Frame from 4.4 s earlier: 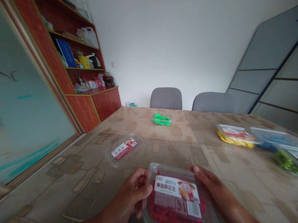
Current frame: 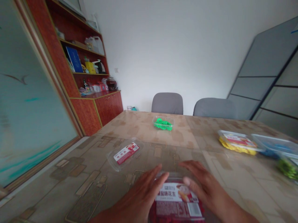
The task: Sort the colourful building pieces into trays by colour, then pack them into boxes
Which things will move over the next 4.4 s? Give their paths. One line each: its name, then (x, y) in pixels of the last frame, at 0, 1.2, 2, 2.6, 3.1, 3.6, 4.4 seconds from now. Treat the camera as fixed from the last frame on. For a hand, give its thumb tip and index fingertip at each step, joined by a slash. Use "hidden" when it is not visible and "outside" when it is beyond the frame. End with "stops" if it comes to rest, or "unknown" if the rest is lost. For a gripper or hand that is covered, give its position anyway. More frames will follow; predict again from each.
clear plastic tray for red pieces: (177, 206) (176, 204) (279, 208) outside outside outside hidden
clear lid with peanut label: (177, 198) (177, 200) (276, 197) outside outside outside hidden
bunch of red building pieces: (177, 214) (170, 209) (254, 209) outside outside hidden hidden
left hand: outside/(166, 177) outside/(161, 173) outside/(226, 160) outside/(258, 171) (247, 212)/(240, 172) (186, 169)/(192, 151) (133, 138)/(137, 133)
right hand: (183, 183)/(177, 169) (184, 205)/(171, 181) outside/(243, 180) outside/(284, 183) outside unknown

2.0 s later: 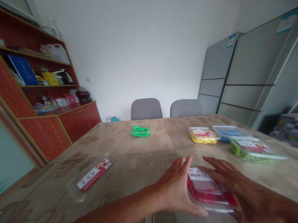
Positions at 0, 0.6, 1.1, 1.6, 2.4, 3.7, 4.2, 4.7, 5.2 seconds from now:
clear plastic tray for red pieces: (210, 192) (243, 187) (270, 177) (256, 174) stops
clear lid with peanut label: (207, 183) (244, 178) (270, 170) (261, 168) stops
clear tray of green pieces: (140, 131) (140, 131) (140, 131) (140, 131) (140, 131) (142, 193) (141, 202) (139, 214) (139, 214)
clear lid with cartoon figure label: (93, 175) (93, 175) (93, 175) (93, 175) (93, 175) (93, 175) (95, 173) (104, 177) (118, 193)
bunch of red building pieces: (212, 195) (244, 189) (268, 179) hidden hidden hidden hidden hidden hidden
left hand: (204, 221)/(190, 156) outside/(214, 158) (207, 200)/(202, 163) (157, 176)/(162, 155) (102, 156)/(108, 148) (134, 218)/(138, 168) (99, 179)/(102, 162) (94, 178)/(100, 156) (105, 191)/(103, 189)
right hand: (231, 205)/(204, 171) (248, 193)/(231, 163) (275, 184)/(264, 167) unknown

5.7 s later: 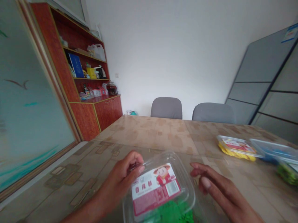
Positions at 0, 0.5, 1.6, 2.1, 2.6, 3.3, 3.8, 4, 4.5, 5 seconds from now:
clear tray of green pieces: (168, 209) (172, 220) (171, 222) (171, 219) (177, 215) (177, 215) (173, 210) (166, 209) (169, 207) (181, 203)
clear lid with cartoon figure label: (157, 189) (172, 213) (171, 217) (170, 210) (176, 205) (176, 207) (172, 203) (166, 203) (168, 201) (182, 197)
left hand: (142, 166)/(141, 170) (153, 196)/(157, 191) (150, 192)/(146, 199) (147, 181)/(150, 182) outside/(178, 192) outside/(180, 195) outside/(148, 177) outside/(148, 177) (141, 191)/(140, 161) outside/(168, 175)
right hand: (202, 182)/(192, 168) (189, 186)/(183, 192) (184, 183)/(189, 196) unknown

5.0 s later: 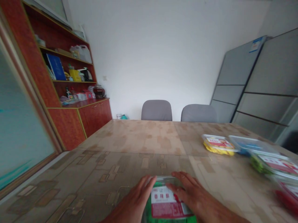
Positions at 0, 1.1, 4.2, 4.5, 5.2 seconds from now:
clear plastic tray for red pieces: (289, 197) (289, 197) outside outside (102, 187)
clear lid with peanut label: (291, 189) (291, 189) outside outside (103, 178)
clear tray of green pieces: (169, 206) (221, 166) (226, 163) stops
clear lid with cartoon figure label: (168, 201) (221, 160) (226, 157) stops
bunch of red building pieces: (288, 200) (288, 200) outside outside (103, 190)
left hand: outside/(155, 179) (227, 158)/(217, 146) outside/(271, 195) outside/(258, 195) (84, 207)/(98, 165)
right hand: (184, 214)/(165, 186) (244, 178)/(228, 157) outside/(293, 192) outside/(260, 199) (141, 191)/(136, 160)

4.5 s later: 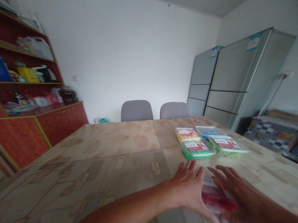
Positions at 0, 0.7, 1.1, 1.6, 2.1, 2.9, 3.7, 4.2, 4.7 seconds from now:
clear plastic tray for red pieces: (215, 195) (58, 199) outside outside (67, 221) outside (71, 222) outside outside
clear lid with peanut label: (214, 186) (59, 190) (33, 218) (51, 214) (71, 212) (69, 215) (76, 210) (79, 217) (72, 214)
bunch of red building pieces: (217, 198) (57, 204) outside outside outside outside outside outside outside
left hand: outside/(206, 168) outside/(52, 177) (5, 209)/(21, 196) (37, 191)/(36, 194) (46, 200)/(47, 204) (46, 198)/(39, 208) (45, 200)/(55, 195) (48, 200)/(55, 198) (47, 193)/(53, 190)
right hand: (222, 214)/(209, 172) (105, 192)/(102, 162) (58, 191)/(60, 182) (61, 185)/(59, 193) (65, 186)/(56, 192) (57, 182)/(49, 189) (59, 183)/(54, 189) (65, 192)/(64, 191) (70, 190)/(73, 186)

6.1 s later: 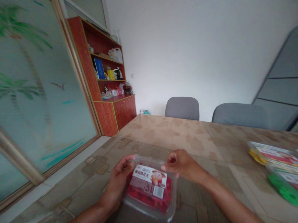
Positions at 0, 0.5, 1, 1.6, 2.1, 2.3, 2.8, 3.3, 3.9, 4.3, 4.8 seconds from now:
clear plastic tray for red pieces: (150, 189) (150, 184) (153, 186) (153, 181) (156, 177) (156, 174) (159, 164) (162, 149) (168, 140) (172, 145) (172, 148)
clear lid with peanut label: (149, 181) (148, 172) (145, 166) hidden (82, 194) (108, 190) stops
bunch of red building pieces: (149, 191) (149, 184) (153, 186) (153, 180) (156, 176) (155, 173) (158, 164) (162, 149) (164, 153) (164, 165) (164, 165)
left hand: (136, 161)/(135, 158) (135, 157)/(139, 156) (129, 152)/(130, 158) (85, 149)/(74, 148) (68, 178)/(70, 179) (78, 175)/(79, 169) (145, 155)/(146, 146) (147, 149)/(147, 143) (139, 152)/(141, 145) (140, 163)/(143, 151) (118, 196)/(127, 172)
right hand: (162, 169)/(170, 171) (163, 152)/(168, 161) (165, 147)/(166, 157) (166, 165)/(172, 167) (166, 160)/(168, 165) (167, 155)/(170, 158) (171, 148)/(174, 154) (175, 139)/(170, 136) (177, 138)/(177, 128) (181, 148)/(180, 132) (185, 153)/(183, 138)

